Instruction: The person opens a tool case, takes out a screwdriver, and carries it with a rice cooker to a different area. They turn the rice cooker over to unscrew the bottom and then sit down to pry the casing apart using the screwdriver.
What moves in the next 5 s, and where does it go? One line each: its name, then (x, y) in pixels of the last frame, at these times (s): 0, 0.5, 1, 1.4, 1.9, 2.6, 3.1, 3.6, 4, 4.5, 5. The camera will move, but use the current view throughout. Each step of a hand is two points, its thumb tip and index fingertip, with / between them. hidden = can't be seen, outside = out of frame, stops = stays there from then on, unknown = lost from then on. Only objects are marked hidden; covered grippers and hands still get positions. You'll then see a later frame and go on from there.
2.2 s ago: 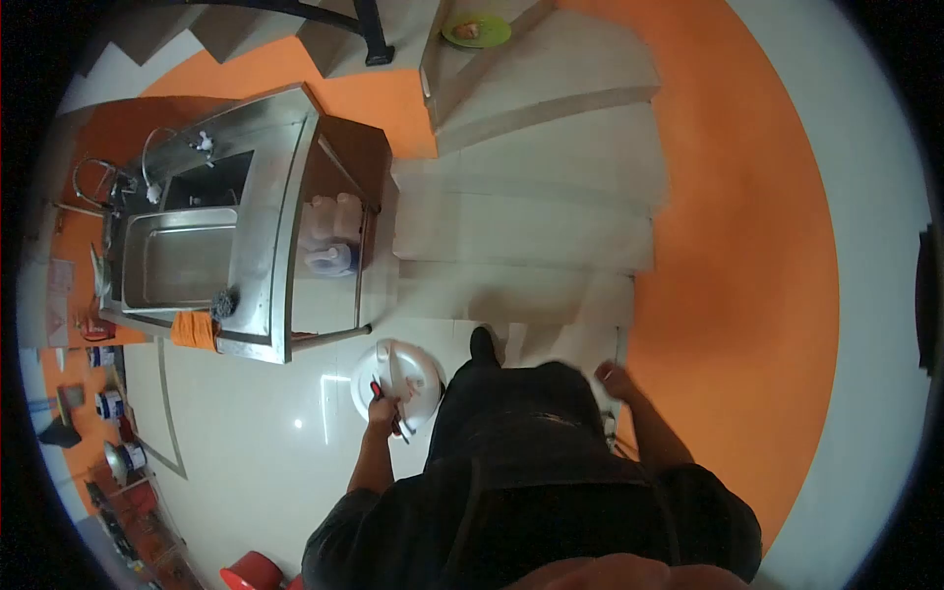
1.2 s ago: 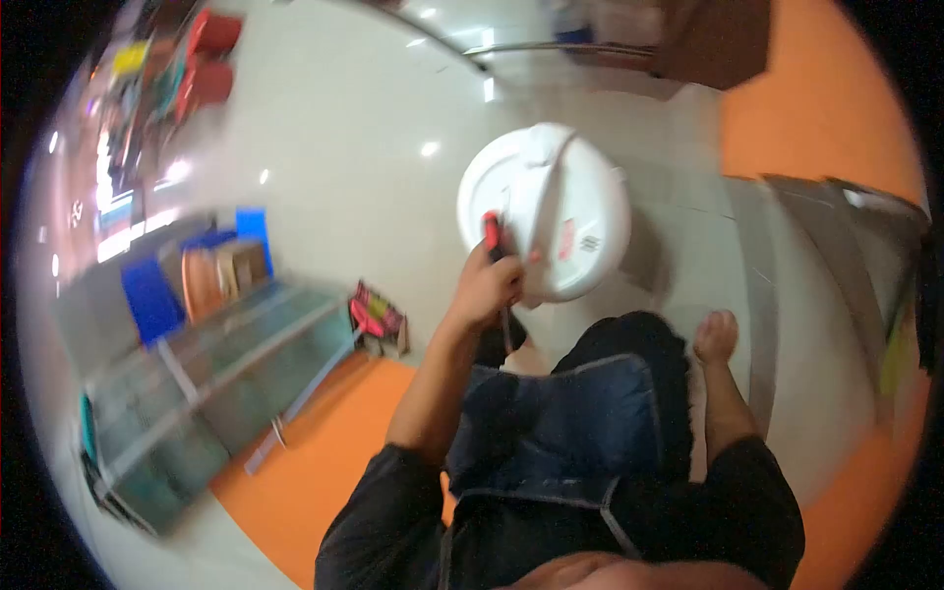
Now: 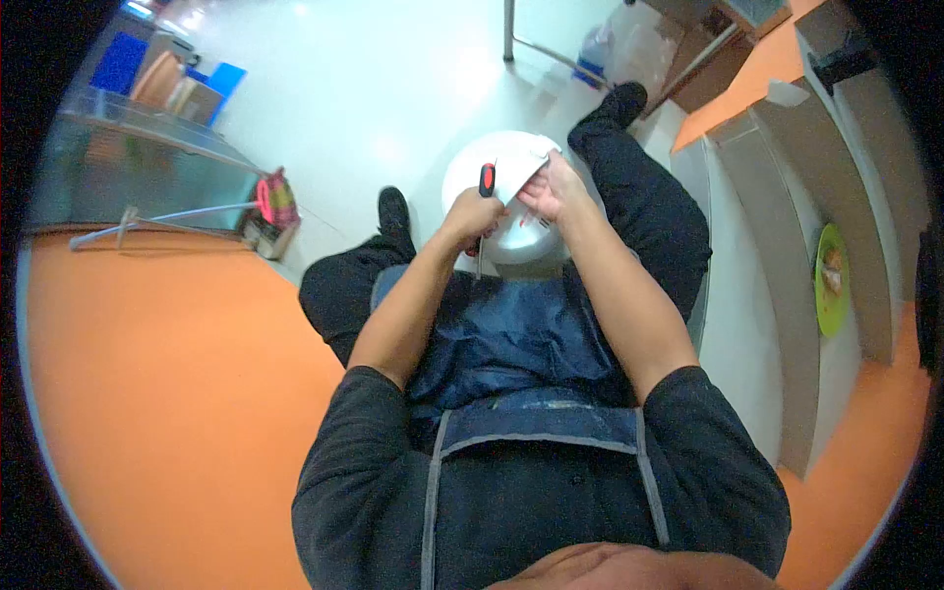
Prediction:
blue leaf-patterned rice cooker with white lid: (509, 199) (519, 177) (531, 177) (531, 171) (538, 165) (542, 167) (538, 167) (570, 164) (547, 178) (527, 189) (476, 173)
red and black flathead screwdriver: (485, 192) (473, 184) (375, 195) (391, 181) (390, 181) (398, 179) (457, 153) (581, 162) (742, 280) (743, 339) (768, 355)
black and red Phillips screwdriver: (474, 245) (462, 250) (416, 206) (378, 172) (383, 164) (382, 168) (433, 176) (542, 193) (674, 278) (746, 339) (707, 267)
left hand: (499, 206)/(502, 212) (493, 217)/(495, 214) (388, 213)/(392, 189) (406, 191)/(409, 171) (414, 179)/(410, 172) (415, 184)/(411, 171) (455, 173)/(447, 148) (559, 188)/(552, 166) (560, 174)/(538, 142) (496, 154)/(473, 151) (416, 185)/(413, 174)
right hand: (545, 148)/(524, 165) (538, 162)/(529, 166) (473, 318)/(471, 266) (509, 341)/(497, 321) (542, 289)/(538, 263) (542, 297)/(537, 266) (583, 193)/(586, 178) (539, 225)/(549, 184) (724, 302)/(740, 284) (730, 348)/(749, 347) (702, 255)/(692, 252)

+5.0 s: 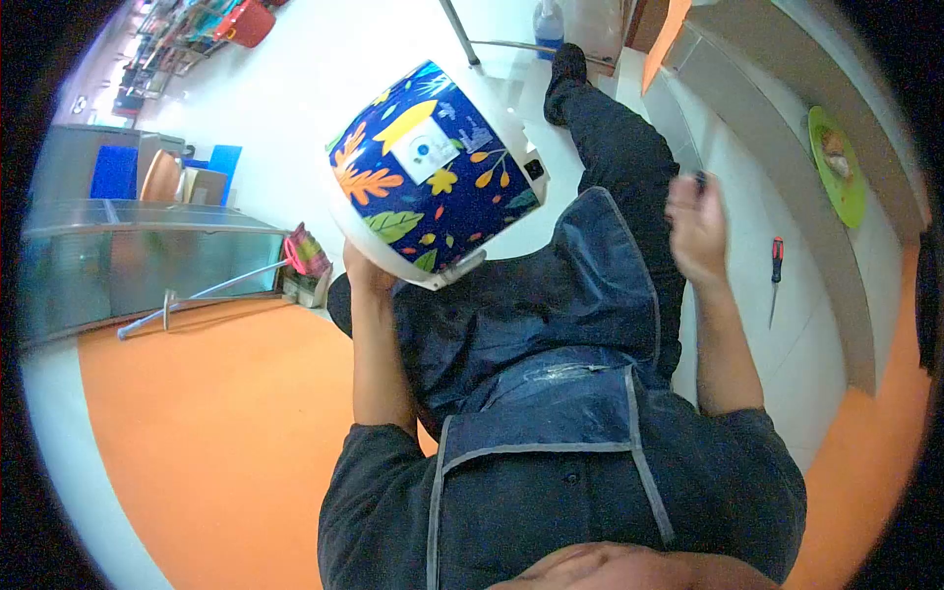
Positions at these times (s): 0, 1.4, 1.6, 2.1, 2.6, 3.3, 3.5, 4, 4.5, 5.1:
blue leaf-patterned rice cooker with white lid: (432, 174) (544, 257) (547, 277) (557, 272) (540, 283) (523, 271) (514, 274) (514, 289) (511, 313) (524, 308)
black and red Phillips screwdriver: (701, 189) (698, 338) (714, 340) (689, 289) (624, 338) (666, 376) (684, 392) (667, 404) (724, 404) (701, 376)
left hand: (375, 204)/(375, 195) (432, 285)/(461, 132) (451, 321)/(467, 161) (445, 313)/(476, 153) (428, 294)/(464, 153) (392, 246)/(438, 119) (378, 254)/(424, 123) (344, 303)/(391, 147) (340, 358)/(391, 180) (382, 327)/(420, 175)
right hand: (685, 175)/(681, 178) (643, 353)/(680, 347) (669, 356)/(685, 324) (678, 303)/(686, 254) (629, 354)/(629, 318) (669, 386)/(679, 360) (680, 408)/(694, 383) (666, 424)/(683, 397) (719, 415)/(730, 388) (698, 385)/(718, 354)

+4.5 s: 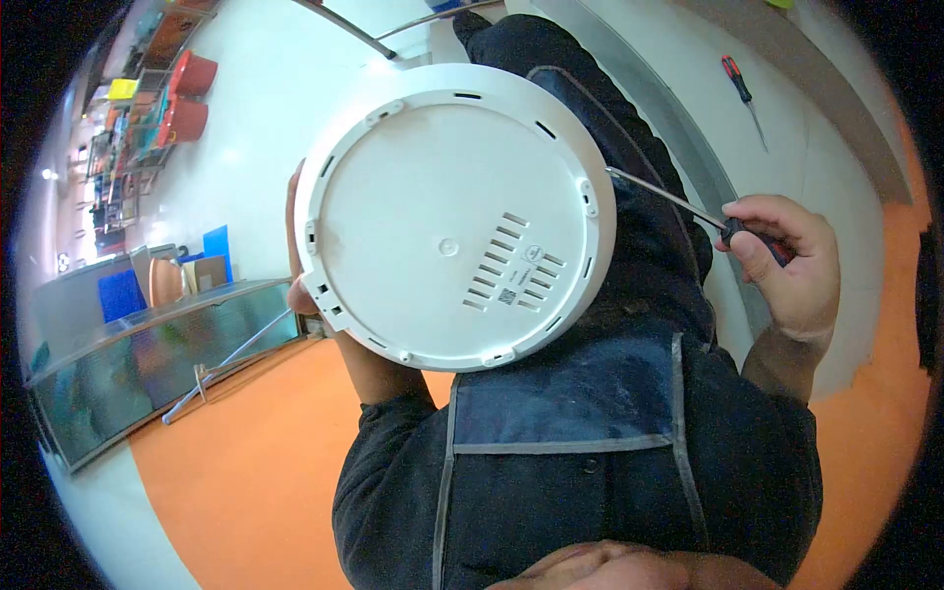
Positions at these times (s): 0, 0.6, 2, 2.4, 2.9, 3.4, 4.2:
blue leaf-patterned rice cooker with white lid: (454, 218) (468, 212) (436, 232) (441, 225) (457, 210) (434, 201) (500, 200)
black and red Phillips screwdriver: (726, 226) (664, 187) (795, 167) (791, 180) (786, 195) stops
left hand: (292, 296)/(310, 149) (330, 264)/(338, 140) (387, 174)/(399, 108) (376, 182)/(376, 129) (346, 230)/(372, 216) (311, 202)/(314, 174) (365, 188)/(399, 144)
right hand: (730, 244)/(729, 213) (679, 209)/(682, 167) (791, 167)/(794, 160) (776, 137)/(784, 124) (583, 122)/(565, 98) (598, 269)/(550, 127) (607, 264)/(597, 193)

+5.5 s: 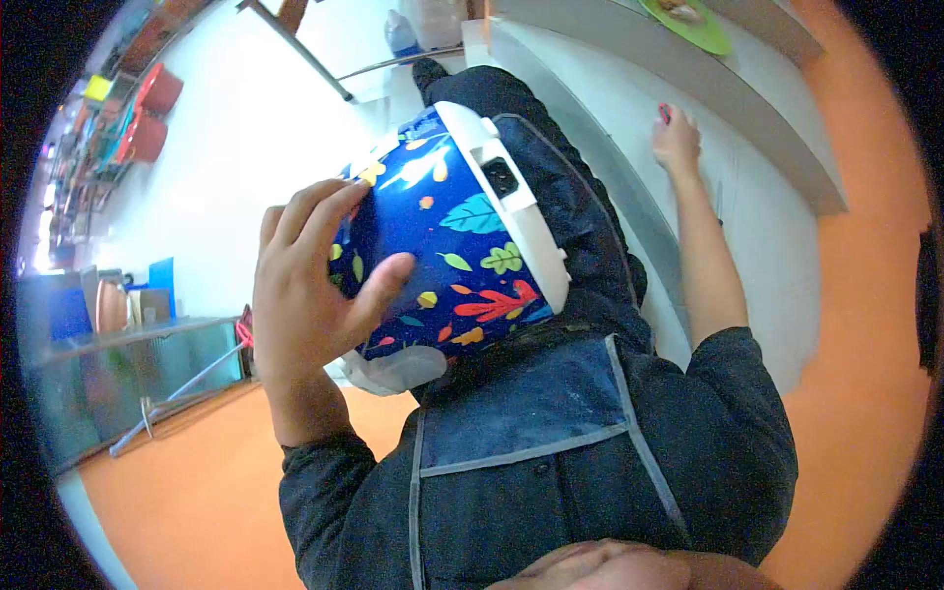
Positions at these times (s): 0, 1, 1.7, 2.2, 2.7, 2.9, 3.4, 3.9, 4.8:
blue leaf-patterned rice cooker with white lid: (443, 248) (430, 231) (422, 239) (416, 229) (419, 226) (439, 222) (436, 168) (426, 165) (429, 153)
red and black flathead screwdriver: (667, 118) (686, 196) (652, 246) (393, 113) (460, 125) (502, 107) (594, 78) (613, 189) (620, 86)
left hand: (405, 258)/(353, 197) (455, 197)/(418, 91) (437, 154)/(417, 96) (427, 143)/(421, 99) (451, 162)/(433, 117) (473, 170)/(456, 110) (374, 205)/(400, 208) (339, 202)/(367, 217) (335, 158)/(355, 164)
right hand: (652, 121)/(662, 110) (689, 185)/(724, 162) (627, 212)/(653, 180) (449, 3)/(359, 90) (439, 153)/(431, 121) (535, 79)/(491, 105) (668, 40)/(553, 50) (530, 154)/(542, 145) (660, 30)/(612, 47)

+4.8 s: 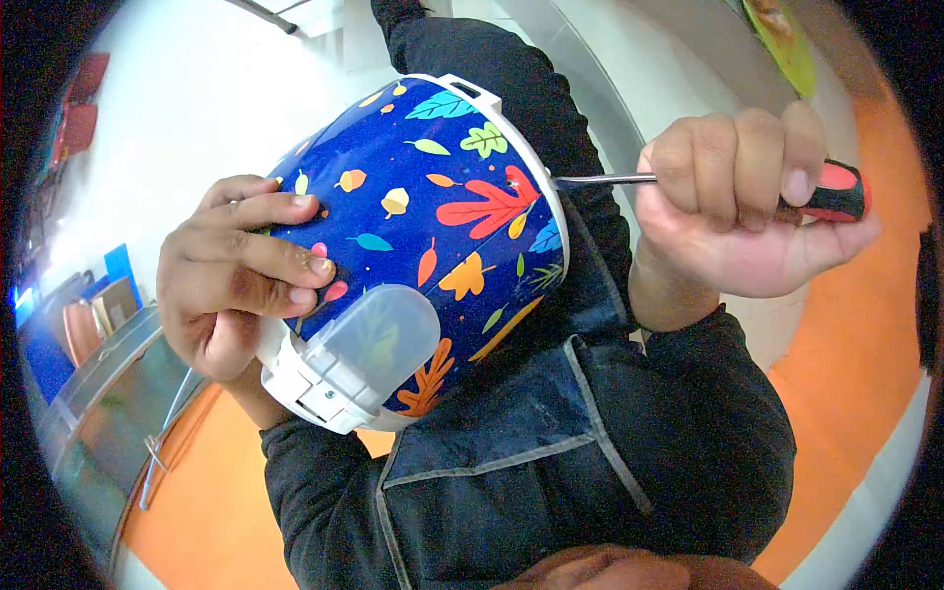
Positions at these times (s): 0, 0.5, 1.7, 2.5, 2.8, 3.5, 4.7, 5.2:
blue leaf-patterned rice cooker with white lid: (413, 243) (409, 241) (405, 244) (411, 240) (403, 260) (462, 236) (449, 270) (436, 270)
red and black flathead screwdriver: (752, 186) (757, 219) (699, 140) (694, 283) (720, 228) (743, 352) (771, 218) (770, 233)
left hand: (263, 304)/(297, 294) (406, 436)/(342, 283) (434, 417)/(397, 282) (428, 418)/(381, 288) (412, 425)/(367, 320) (490, 412)/(456, 339) (474, 433)/(449, 377) (464, 437)/(456, 386)
right hand: (884, 247)/(809, 197) (872, 318)/(788, 207) (834, 161)/(750, 150) (801, 314)/(716, 273) (824, 289)/(753, 247) (855, 277)/(763, 226) (858, 275)/(792, 222) (872, 309)/(801, 230)

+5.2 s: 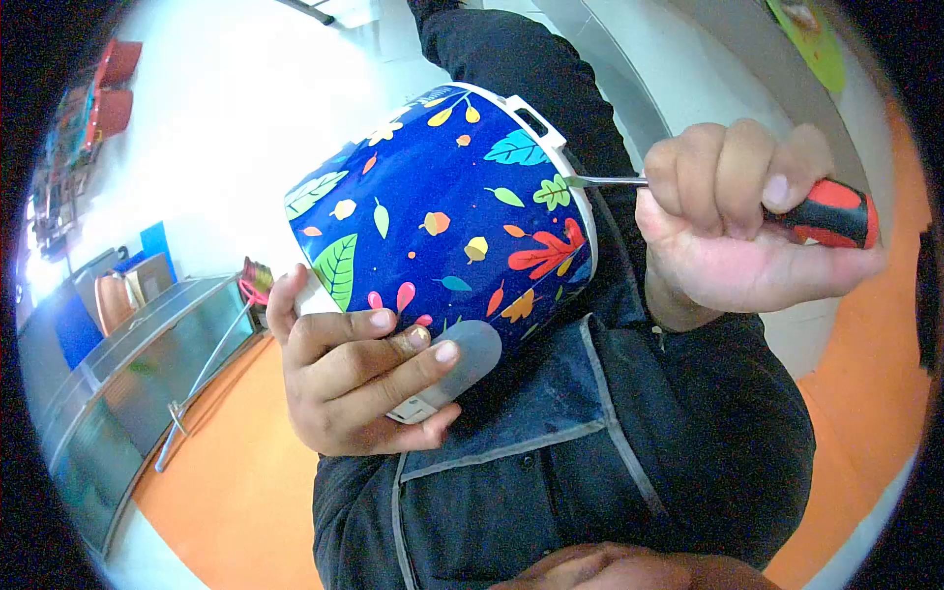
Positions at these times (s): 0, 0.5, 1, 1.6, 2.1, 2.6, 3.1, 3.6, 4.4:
blue leaf-patterned rice cooker with white lid: (440, 239) (445, 219) (406, 249) (424, 241) (422, 251) (434, 245) (450, 265) (472, 247) (450, 246)
red and black flathead screwdriver: (760, 204) (709, 83) (702, 185) (640, 334) (699, 295) (727, 303) (771, 274) (717, 136) (758, 163)
left hand: (458, 401)/(449, 346) (479, 376)/(484, 311) (457, 399)/(445, 334) (455, 389)/(458, 331) (452, 407)/(454, 356) (462, 416)/(469, 383) (458, 415)/(419, 402) (469, 383)/(453, 357) (467, 395)/(447, 362)
right hand: (881, 294)/(788, 196) (843, 137)/(707, 87) (848, 241)/(699, 175) (812, 310)/(694, 224) (768, 420)/(680, 293) (794, 441)/(714, 310) (854, 349)/(788, 253) (810, 150)/(727, 118) (797, 283)/(648, 161)

